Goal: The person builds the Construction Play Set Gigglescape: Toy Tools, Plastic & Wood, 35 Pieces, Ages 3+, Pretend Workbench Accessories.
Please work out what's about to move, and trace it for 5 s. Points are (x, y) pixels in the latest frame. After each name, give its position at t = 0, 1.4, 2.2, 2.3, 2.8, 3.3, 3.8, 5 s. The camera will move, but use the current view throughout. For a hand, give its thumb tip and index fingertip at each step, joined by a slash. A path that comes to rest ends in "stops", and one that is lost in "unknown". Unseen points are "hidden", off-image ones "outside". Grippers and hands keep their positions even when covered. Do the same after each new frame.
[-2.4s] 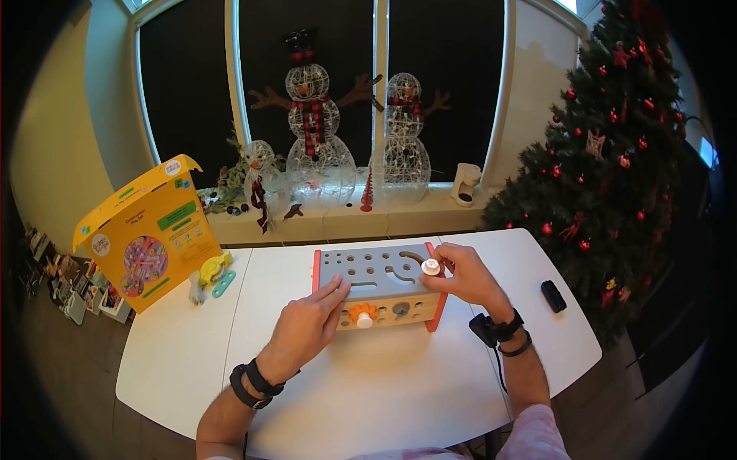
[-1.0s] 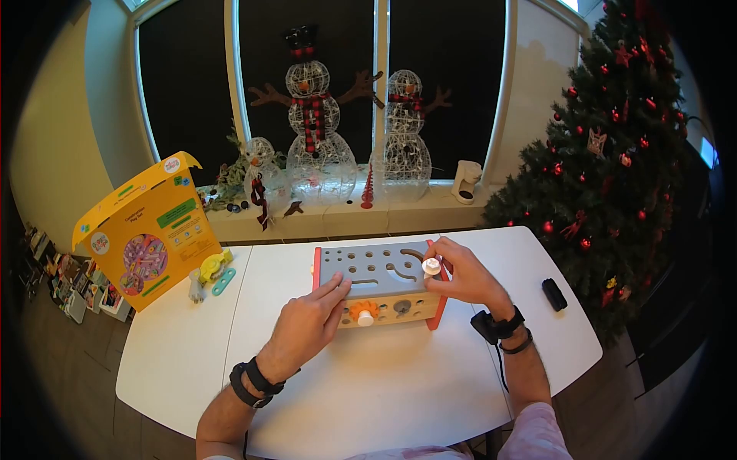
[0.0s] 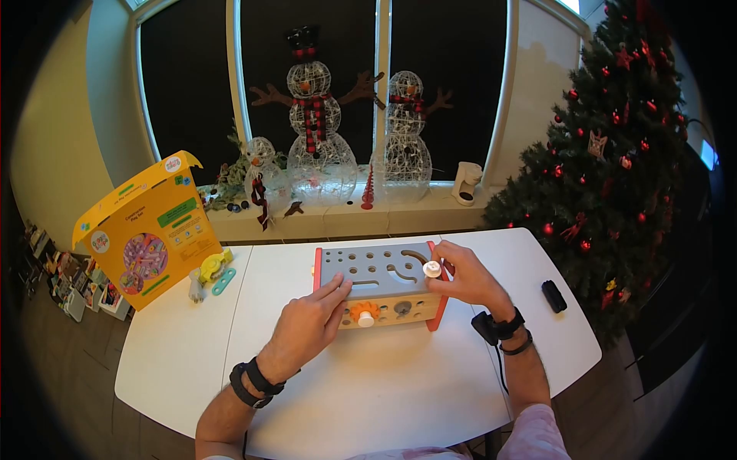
left hand: (341, 304)/(347, 280) (343, 305)/(348, 280) (343, 307)/(347, 281) (343, 306)/(347, 281) (342, 307)/(347, 281) (344, 307)/(348, 281) (343, 308)/(347, 282) (293, 265)/(292, 244)

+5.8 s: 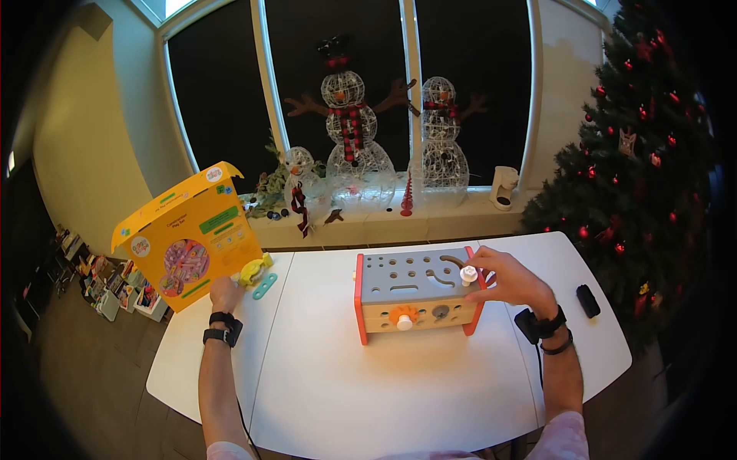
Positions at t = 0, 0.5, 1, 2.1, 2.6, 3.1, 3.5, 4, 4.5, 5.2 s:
yellow toy circular saw: (252, 271) (296, 212) (370, 236) (372, 245) (382, 250) (385, 247) (388, 249) (393, 251) stops
left hand: (243, 284)/(231, 285) (316, 233)/(321, 231) (370, 250)/(376, 235) (372, 256)/(372, 242) (371, 261)/(364, 253) (367, 259)/(359, 252) (371, 262)/(360, 257) (377, 267)/(362, 262) (379, 271)/(366, 262) (264, 295)/(256, 282)
right hand: (467, 299)/(464, 268) (466, 300)/(462, 270) (467, 299)/(464, 269) (469, 294)/(463, 259) (463, 268)/(457, 233) (456, 259)/(450, 228) (457, 258)/(451, 227) (465, 253)/(449, 225) (464, 255)/(450, 225) (484, 276)/(480, 234)

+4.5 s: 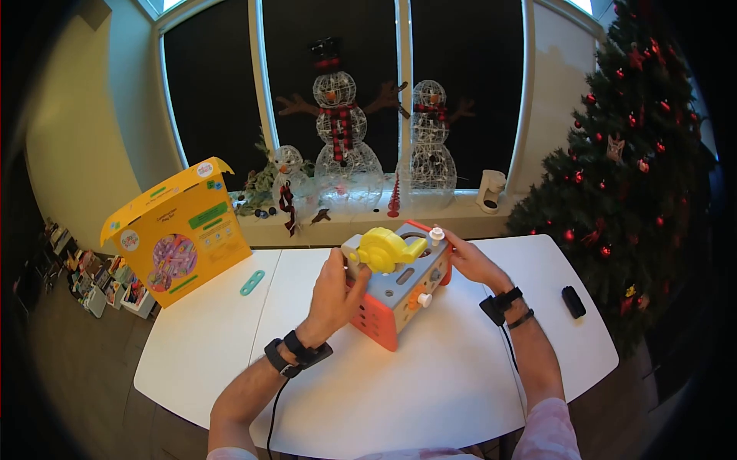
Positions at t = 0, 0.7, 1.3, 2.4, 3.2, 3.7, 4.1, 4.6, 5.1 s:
teal three-hole strip: (252, 282) (253, 281) (329, 293) (386, 292) stops
small gray toy nut: (497, 300) (497, 300) (497, 300) (497, 300) (497, 300) (497, 300) (498, 299) (481, 306) (418, 329)
left hand: (366, 267)/(353, 258) (251, 291)/(244, 278) (314, 306)/(311, 293) (371, 306)/(371, 292) (291, 296)/(295, 289) (281, 302)/(283, 298) stops
right hand: (449, 255)/(436, 225) (469, 274)/(465, 233) (457, 287)/(444, 261) (416, 304)/(408, 291) (505, 283)/(499, 277) (510, 303)/(504, 296) (508, 303)/(501, 298) (490, 317)/(482, 308) (433, 348)/(420, 334)

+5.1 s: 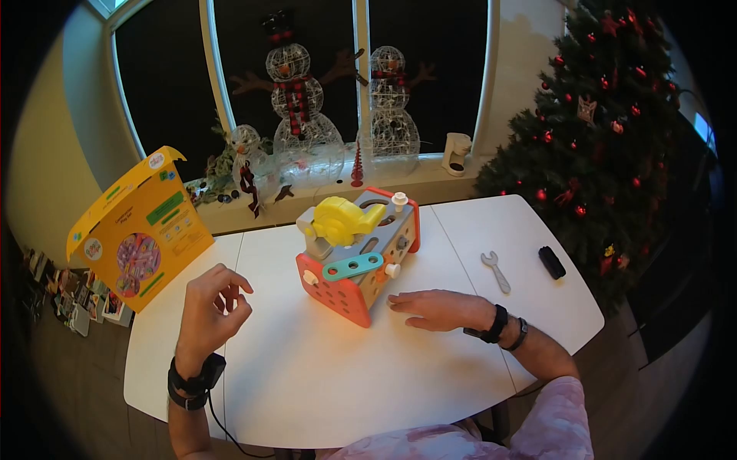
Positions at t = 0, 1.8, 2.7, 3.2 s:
gray toy wrench: (496, 271) (405, 279) (407, 271) (411, 275)
right hand: (410, 321)/(394, 307) (434, 282)/(425, 279) (427, 288)/(419, 281) (424, 286)/(415, 276)

